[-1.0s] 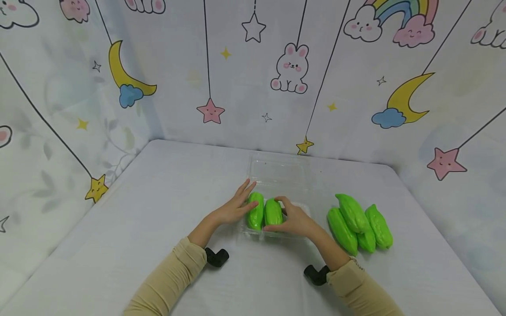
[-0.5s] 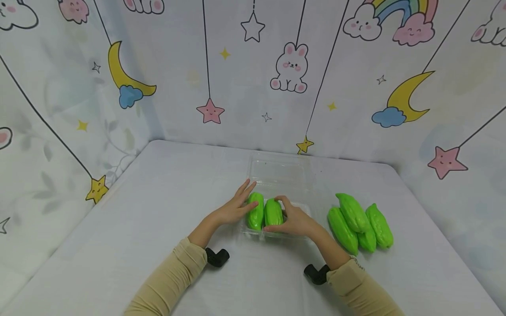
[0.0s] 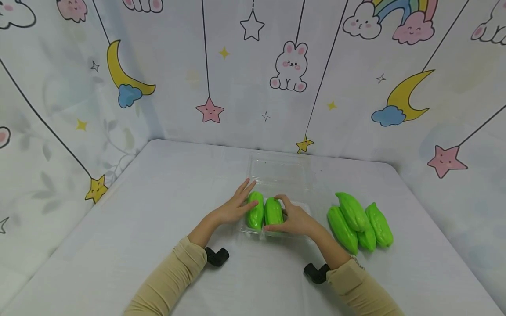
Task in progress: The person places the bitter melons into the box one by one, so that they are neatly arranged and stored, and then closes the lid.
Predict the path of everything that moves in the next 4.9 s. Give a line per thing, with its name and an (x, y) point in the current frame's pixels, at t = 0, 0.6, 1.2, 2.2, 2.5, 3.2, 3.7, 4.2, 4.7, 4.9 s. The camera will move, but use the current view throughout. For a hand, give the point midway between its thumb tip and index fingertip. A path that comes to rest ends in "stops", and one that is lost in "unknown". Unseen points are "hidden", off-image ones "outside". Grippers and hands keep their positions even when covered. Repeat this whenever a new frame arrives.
right hand: (271, 213) (274, 212) (280, 209) (301, 202) (311, 203) (327, 202) (336, 203) (343, 205) (348, 207) (350, 208)

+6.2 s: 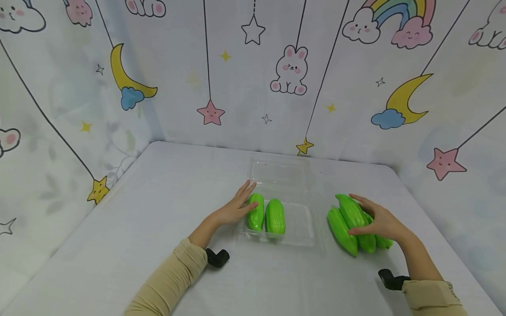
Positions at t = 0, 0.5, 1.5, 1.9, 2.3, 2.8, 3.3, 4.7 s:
green bitter melon: (353, 213) (353, 214) (352, 210) (348, 207) (341, 208) (334, 209) (327, 209) (308, 211)
right hand: (353, 213) (352, 215) (351, 210) (347, 208) (340, 210) (334, 211) (327, 212) (307, 214)

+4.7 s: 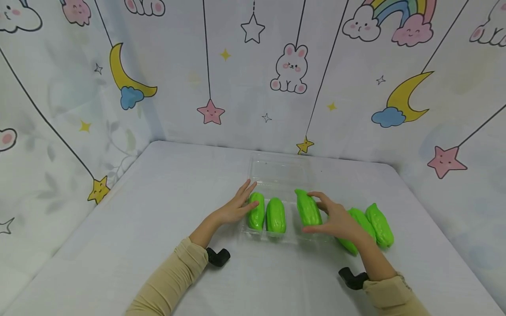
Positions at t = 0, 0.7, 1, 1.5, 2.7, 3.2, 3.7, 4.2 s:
green bitter melon: (308, 210) (300, 211) (297, 212) (294, 214) stops
right hand: (307, 213) (298, 213) (294, 214) (291, 215) (287, 217) (289, 214) (294, 211) (308, 206)

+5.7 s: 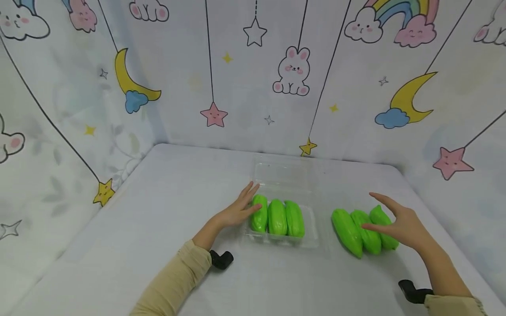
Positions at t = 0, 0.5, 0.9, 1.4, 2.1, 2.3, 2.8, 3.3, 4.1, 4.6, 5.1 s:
green bitter melon: (384, 226) (384, 226) (384, 226) (384, 226) (384, 226) (385, 228) (384, 227) (385, 228) (393, 225) (395, 222) (390, 219)
right hand: (370, 209) (387, 212) (389, 218) (389, 222) (389, 228) (388, 229) (388, 228) (386, 229) (394, 225) (396, 222) (391, 219)

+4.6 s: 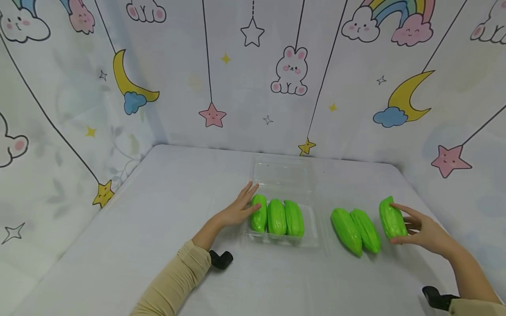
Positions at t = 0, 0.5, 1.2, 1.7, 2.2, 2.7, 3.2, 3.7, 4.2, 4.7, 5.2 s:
green bitter melon: (393, 220) (388, 217) (376, 213) (363, 213) (353, 211) (344, 210) (337, 209) (328, 209) (321, 209) (317, 210) (313, 212)
right hand: (394, 220) (389, 217) (378, 215) (364, 215) (354, 214) (346, 213) (337, 212) (329, 212) (321, 213) (316, 214) (309, 217)

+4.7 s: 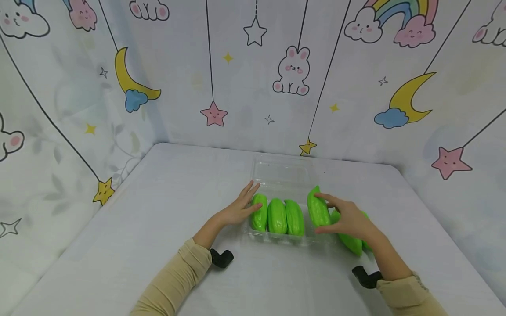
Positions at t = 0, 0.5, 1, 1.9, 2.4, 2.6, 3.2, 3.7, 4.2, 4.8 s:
green bitter melon: (319, 210) (314, 212) (312, 214) (312, 217) stops
right hand: (317, 214) (310, 217) (309, 219) (310, 218) (320, 214) (326, 214) (338, 215) (345, 217) (348, 221) (347, 228)

